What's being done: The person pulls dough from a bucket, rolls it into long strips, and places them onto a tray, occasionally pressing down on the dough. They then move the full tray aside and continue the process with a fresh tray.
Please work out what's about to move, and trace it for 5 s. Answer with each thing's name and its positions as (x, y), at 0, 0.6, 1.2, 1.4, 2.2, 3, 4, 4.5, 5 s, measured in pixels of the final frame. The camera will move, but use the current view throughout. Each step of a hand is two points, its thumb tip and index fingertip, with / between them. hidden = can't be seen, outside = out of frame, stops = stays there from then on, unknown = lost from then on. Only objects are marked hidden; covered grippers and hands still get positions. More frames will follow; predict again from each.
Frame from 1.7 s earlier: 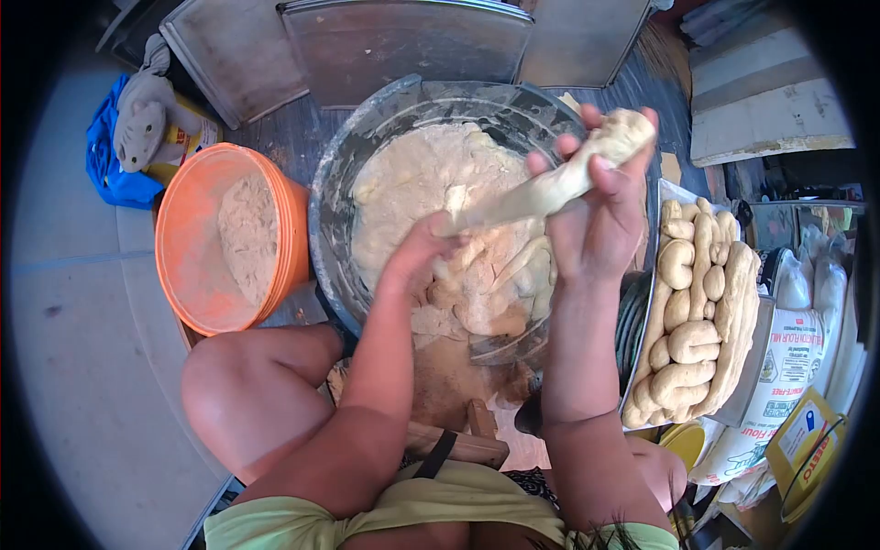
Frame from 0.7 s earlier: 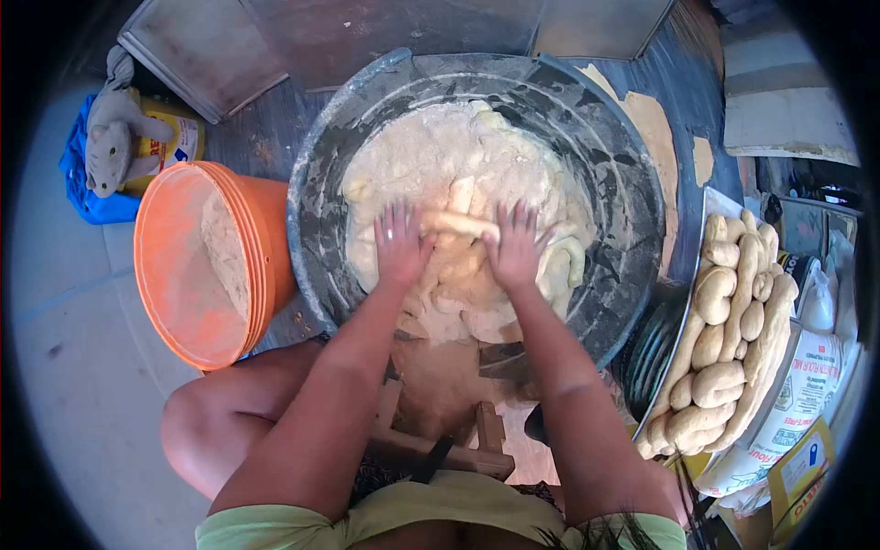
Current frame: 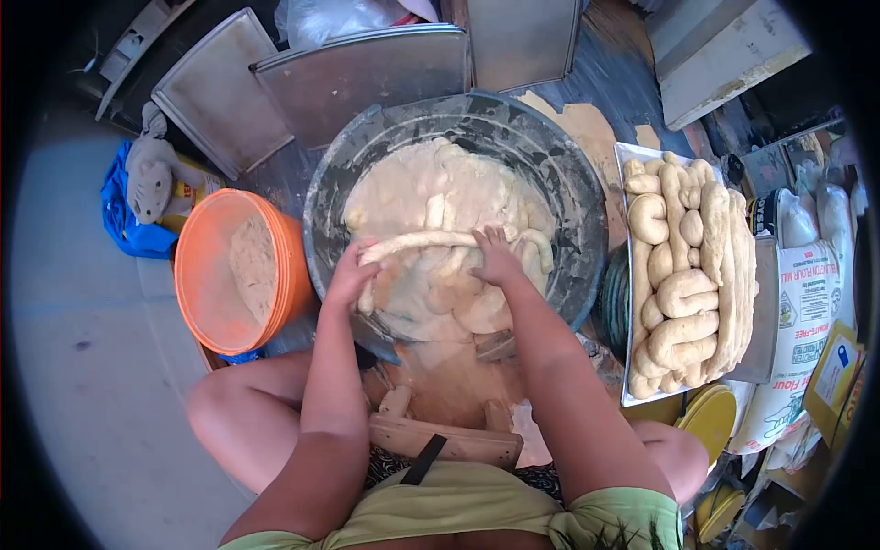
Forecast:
thick rolled dough strip: (447, 239) (414, 177) (693, 399) (717, 379) (736, 355) (738, 355) (741, 314) stops
long rolled dough strip: hidden hidden hidden hidden hidden hidden hidden (520, 260) (490, 283)
left hand: (382, 262)/(375, 241) (345, 157)/(370, 99) (694, 542)/(766, 495) (713, 465)/(735, 443) (713, 368)/(721, 333) (726, 372)/(766, 311) (438, 293)/(421, 284) (451, 303)/(429, 294) (446, 278)/(443, 275)
right hand: (473, 268)/(477, 229) (463, 282)/(469, 263) (738, 338)/(738, 325) (728, 343)/(724, 328) (812, 318)/(810, 303) (755, 350)/(763, 305) (555, 225)/(552, 197) (523, 259)/(523, 243) (493, 238)/(487, 242)

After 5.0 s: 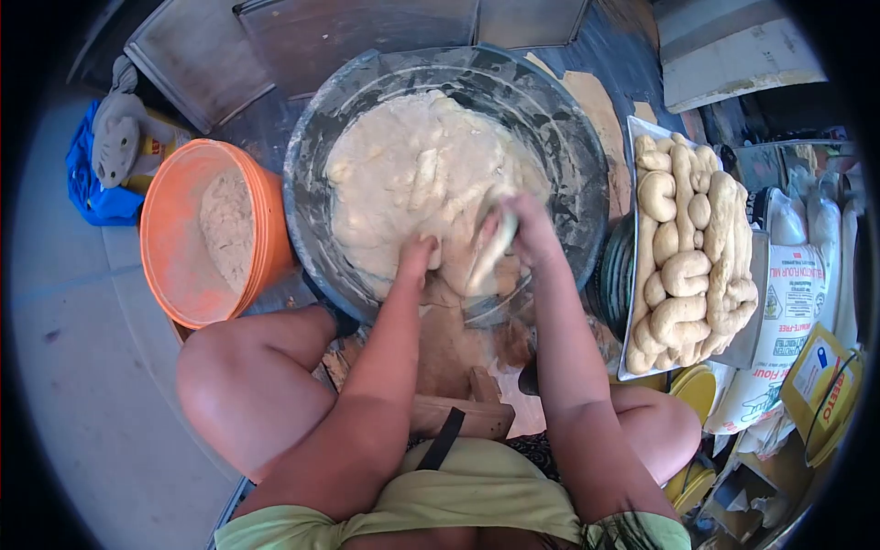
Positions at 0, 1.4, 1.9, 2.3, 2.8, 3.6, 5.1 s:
long rolled dough strip: (495, 247) (504, 143) (437, 209) (445, 237) (463, 147) (409, 187) (671, 146)
left hand: (436, 238)/(433, 235) (471, 204)/(475, 185) (388, 229)/(381, 215) (443, 274)/(427, 236) (420, 216)/(405, 208) (405, 200)/(404, 201) (662, 220)/(676, 112)
right hand: (501, 199)/(493, 202) (521, 164)/(521, 138) (491, 214)/(489, 198) (465, 241)/(467, 205) (487, 91)/(484, 87) (470, 205)/(477, 180) (781, 281)/(786, 261)

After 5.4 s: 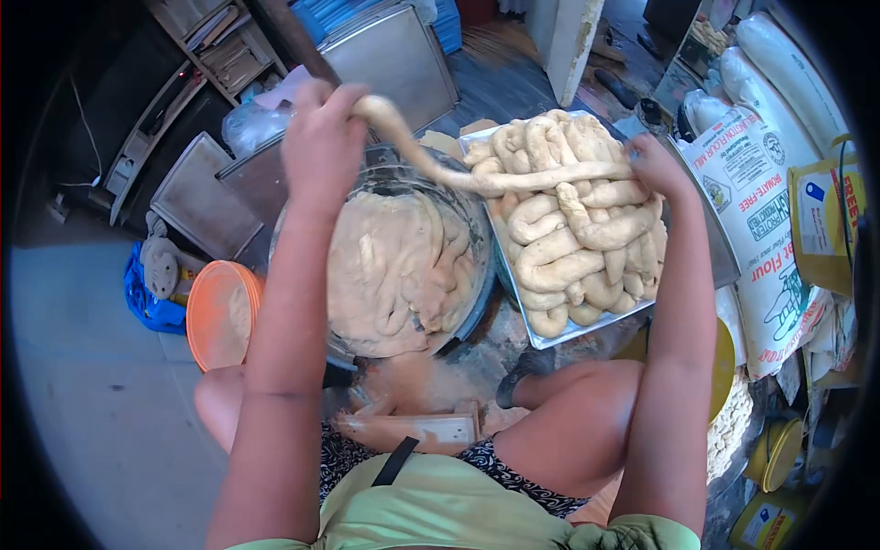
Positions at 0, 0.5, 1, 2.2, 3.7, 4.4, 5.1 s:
long rolled dough strip: (481, 183) (558, 167) (576, 171) (570, 191) stops
thin rolled dough strip: (433, 227) hidden hidden (436, 231) (342, 297) (331, 235) (512, 177)
left hand: (358, 110)/(365, 83) (544, 188)/(526, 139) (552, 162)/(551, 138) (376, 310)/(377, 313) (333, 275)/(352, 276) (172, 218)/(193, 217) (469, 52)/(486, 84)
right hand: (634, 160)/(624, 148) (628, 132)/(627, 110) (626, 170)/(629, 162) (431, 266)/(437, 254) (347, 311)/(343, 297) (489, 223)/(484, 205) (615, 134)/(615, 130)

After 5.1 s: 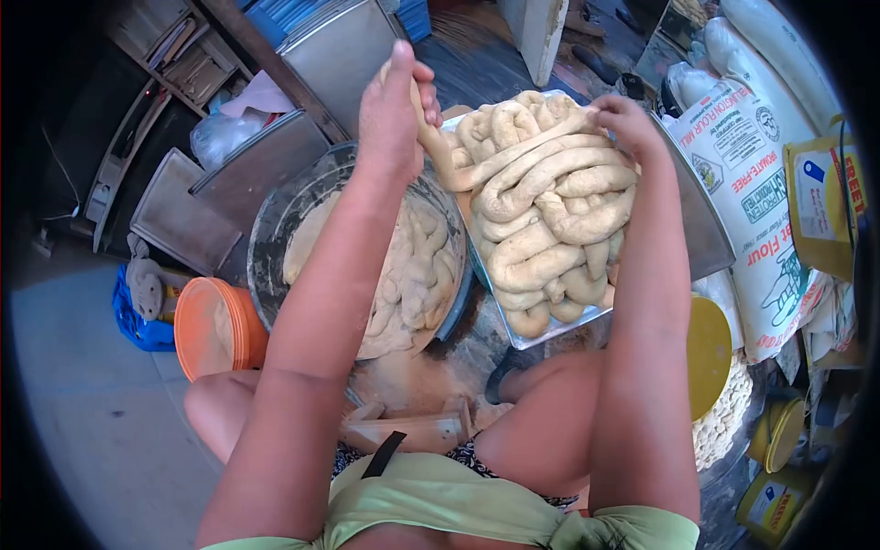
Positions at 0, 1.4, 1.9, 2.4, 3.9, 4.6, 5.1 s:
thin rolled dough strip: (474, 172) (538, 120) (525, 129) stops
long rolled dough strip: hidden hidden hidden (425, 278) (378, 264) (355, 277) (361, 282)
left hand: (404, 41)/(431, 73) (516, 130)/(505, 114) (390, 233)/(378, 217) (367, 313)/(367, 313) (336, 279)/(348, 270) (347, 288)/(333, 280) (379, 295)/(361, 276)
right hand: (592, 113)/(591, 110) (578, 110)/(577, 102) (560, 83)/(566, 61) (418, 276)/(422, 255) (427, 240)/(428, 225) (362, 281)/(369, 256) (375, 262)/(377, 238)

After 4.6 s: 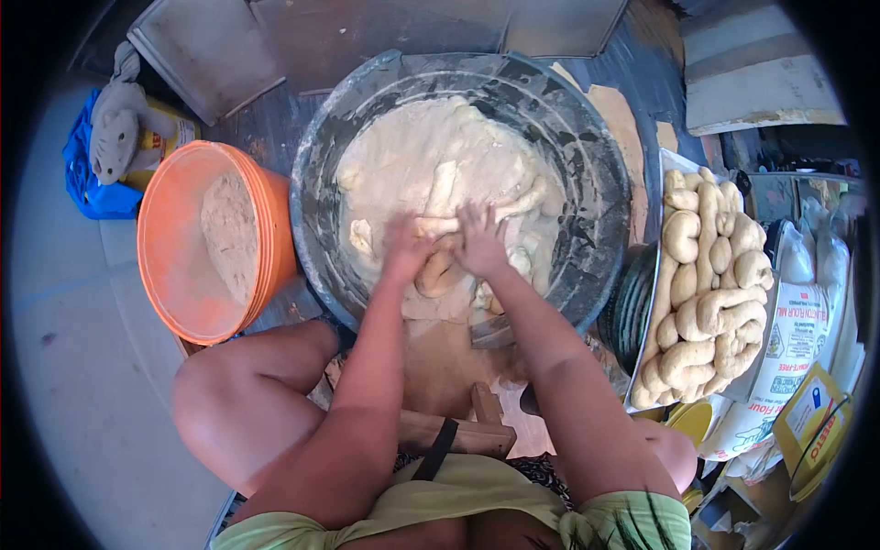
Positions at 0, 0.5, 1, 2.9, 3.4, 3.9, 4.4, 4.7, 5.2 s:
long rolled dough strip: (447, 224) (452, 234) (473, 239) (858, 293) (768, 327) (761, 332) (758, 324) (763, 316) (763, 304)
short curved dough piece: (529, 199) (537, 188) (496, 141) stops
left hand: (432, 235)/(410, 211) (470, 263)/(454, 226) (444, 234)/(409, 218) unknown
right hand: (457, 235)/(474, 206) (483, 221)/(496, 191) (523, 241)/(530, 236) (785, 360)/(806, 326) (762, 368)/(775, 332) (759, 371)/(764, 347) (757, 368)/(771, 337) (774, 318)/(781, 296) (739, 288)/(762, 236)

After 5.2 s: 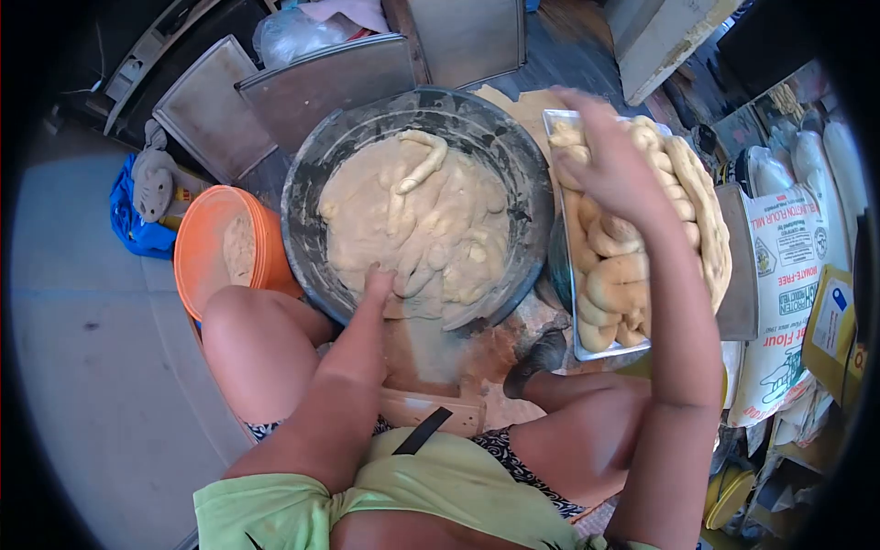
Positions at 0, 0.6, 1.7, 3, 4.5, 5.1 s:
rolled dough strip: hidden (457, 268) (405, 220) (411, 249) (402, 220) (398, 253)
left hand: (398, 268)/(381, 259) (417, 271)/(406, 254) (378, 214)/(384, 208) (406, 266)/(377, 247) (365, 238)/(357, 234) (395, 247)/(397, 247)
right hand: (564, 152)/(559, 100) (464, 257)/(470, 235) (470, 236)/(479, 216) (432, 246)/(456, 218) (433, 254)/(438, 226) (400, 264)/(412, 226)

